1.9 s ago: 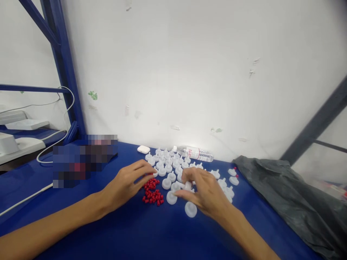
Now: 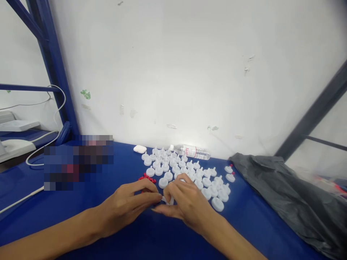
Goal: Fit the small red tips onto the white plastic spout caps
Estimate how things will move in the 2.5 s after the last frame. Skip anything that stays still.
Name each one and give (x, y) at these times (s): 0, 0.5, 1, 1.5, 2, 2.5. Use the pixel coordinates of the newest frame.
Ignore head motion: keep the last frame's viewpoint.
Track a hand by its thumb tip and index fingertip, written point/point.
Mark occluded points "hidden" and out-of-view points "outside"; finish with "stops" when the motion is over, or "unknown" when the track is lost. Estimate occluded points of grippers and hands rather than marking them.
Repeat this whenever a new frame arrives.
white plastic spout cap: (169, 200) (164, 196) (163, 190) (161, 197) (166, 196) (204, 158)
small red tip: hidden hidden (154, 188) (155, 191) (156, 194) (196, 158)
left hand: (152, 200)/(164, 201) (154, 191)/(161, 187) (153, 187)/(154, 195) (151, 195)/(150, 208) (154, 195)/(156, 202) (147, 181)/(146, 193)
right hand: (152, 210)/(167, 203) (153, 207)/(164, 203) (161, 196)/(165, 196) (157, 206)/(164, 212) (164, 197)/(159, 193) (198, 158)/(197, 157)

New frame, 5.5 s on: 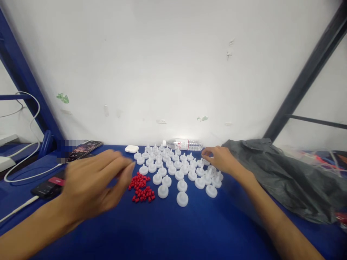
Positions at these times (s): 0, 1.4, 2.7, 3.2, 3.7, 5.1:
white plastic spout cap: hidden (177, 165) (178, 167) (178, 167) (177, 166) (161, 192)
left hand: (133, 167)/(134, 162) (136, 167)/(138, 168) unknown
right hand: (205, 156)/(203, 157) (174, 167)/(176, 160) (175, 167)/(174, 163) (175, 167)/(173, 164) (175, 167)/(174, 164) (147, 206)/(155, 190)

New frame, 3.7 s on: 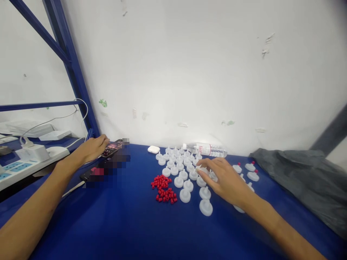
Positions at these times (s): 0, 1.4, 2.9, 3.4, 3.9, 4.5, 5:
white plastic spout cap: (202, 170) (189, 195) (200, 174) (233, 157) (233, 160) hidden hidden
small red tip: hidden hidden (193, 170) (231, 153) hidden hidden hidden
white plastic spout cap: hidden hidden hidden hidden hidden (227, 169) (223, 156)
left hand: (113, 140)/(111, 143) (177, 192)/(183, 191) (167, 174)/(174, 176) (162, 167)/(166, 172) (161, 166)/(165, 165) (157, 173)/(155, 178) (159, 171)/(158, 176)
right hand: (199, 171)/(198, 168) (174, 206)/(182, 192) (201, 175)/(191, 168) (229, 154)/(229, 155) (228, 157)/(226, 154) (227, 167)/(227, 169) (221, 155)/(221, 155)

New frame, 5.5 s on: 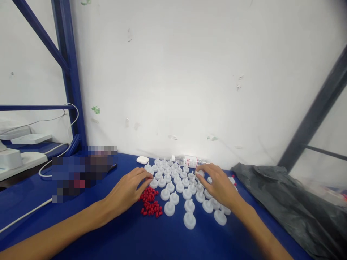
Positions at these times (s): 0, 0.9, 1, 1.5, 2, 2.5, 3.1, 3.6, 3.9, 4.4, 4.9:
white plastic spout cap: (200, 174) (170, 204) (169, 204) (169, 205) (165, 196) (168, 202) (177, 191) (228, 170) (226, 177) (224, 179) (224, 179)
small red tip: hidden hidden hidden hidden (159, 196) (164, 193) (171, 190) (224, 165) hidden hidden hidden
left hand: (149, 179)/(152, 181) (161, 201)/(170, 200) (161, 203)/(170, 201) (162, 204)/(171, 201) (160, 197)/(161, 202) (157, 201)/(155, 218) (159, 195)/(156, 208) (153, 188)/(150, 202) (153, 188)/(149, 201) (154, 190)/(153, 199) (157, 200)/(163, 205)
right hand: (198, 174)/(196, 173) (166, 212)/(167, 199) (166, 212)/(168, 199) (165, 215)/(167, 199) (168, 208)/(165, 202) (170, 210)/(160, 211) (179, 192)/(170, 188) (224, 166)/(224, 167) (227, 173)/(225, 174) (227, 169)/(226, 171) (222, 188)/(220, 189)

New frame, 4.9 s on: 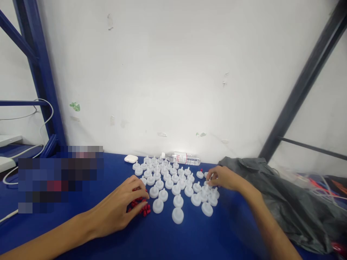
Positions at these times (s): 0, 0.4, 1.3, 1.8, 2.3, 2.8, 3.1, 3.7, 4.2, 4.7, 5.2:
white plastic spout cap: (209, 181) (207, 171) (166, 199) (160, 204) (157, 207) (154, 216) (181, 194) (212, 170) (210, 182) stops
small red tip: hidden hidden hidden (152, 202) (151, 204) (179, 186) (190, 179) (207, 168) (213, 178) hidden hidden
white plastic spout cap: hidden hidden hidden hidden hidden hidden hidden hidden hidden (214, 189) (207, 173)
left hand: (145, 200)/(151, 204) (148, 203)/(152, 213) (149, 198)/(153, 200) (150, 205)/(157, 205) (147, 205)/(151, 214) (145, 213)/(143, 229) (146, 208)/(145, 223) (147, 210)/(153, 212) (148, 210)/(153, 212) (147, 207)/(148, 214) (148, 209)/(156, 207)
right hand: (209, 182)/(208, 182) (206, 167)/(207, 169) (152, 214)/(164, 198) (148, 227)/(158, 202) (145, 228)/(159, 210) (140, 236)/(158, 225) (138, 228)/(153, 224) (206, 169)/(206, 171) (210, 173)/(210, 175) (215, 192)/(213, 190) (205, 170)/(208, 172)

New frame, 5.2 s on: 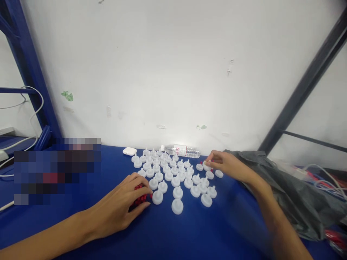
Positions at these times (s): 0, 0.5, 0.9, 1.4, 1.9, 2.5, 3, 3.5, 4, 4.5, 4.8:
white plastic spout cap: (207, 165) (197, 162) (181, 168) (165, 189) (162, 194) (159, 195) (157, 199) (177, 184) (193, 172) (206, 163) (219, 183)
small red tip: hidden hidden hidden hidden hidden (149, 196) (150, 199) (148, 216) (182, 179) (202, 158) hidden
left hand: (146, 201)/(155, 199) (147, 206)/(152, 209) (147, 200)/(152, 203) (147, 197)/(155, 197) (147, 204)/(154, 203) (144, 197)/(152, 198) (148, 198)/(149, 179) (147, 219)/(157, 184) (148, 219)/(155, 210) (145, 198)/(152, 198) (143, 203)/(147, 208)
right hand: (204, 162)/(208, 165) (194, 161)/(196, 160) (177, 171)/(176, 167) (154, 204)/(159, 188) (151, 215)/(158, 194) (151, 213)/(154, 198) (151, 205)/(148, 195) (151, 205)/(146, 211) (141, 218)/(142, 215) (203, 158)/(205, 161) (220, 175)/(222, 183)

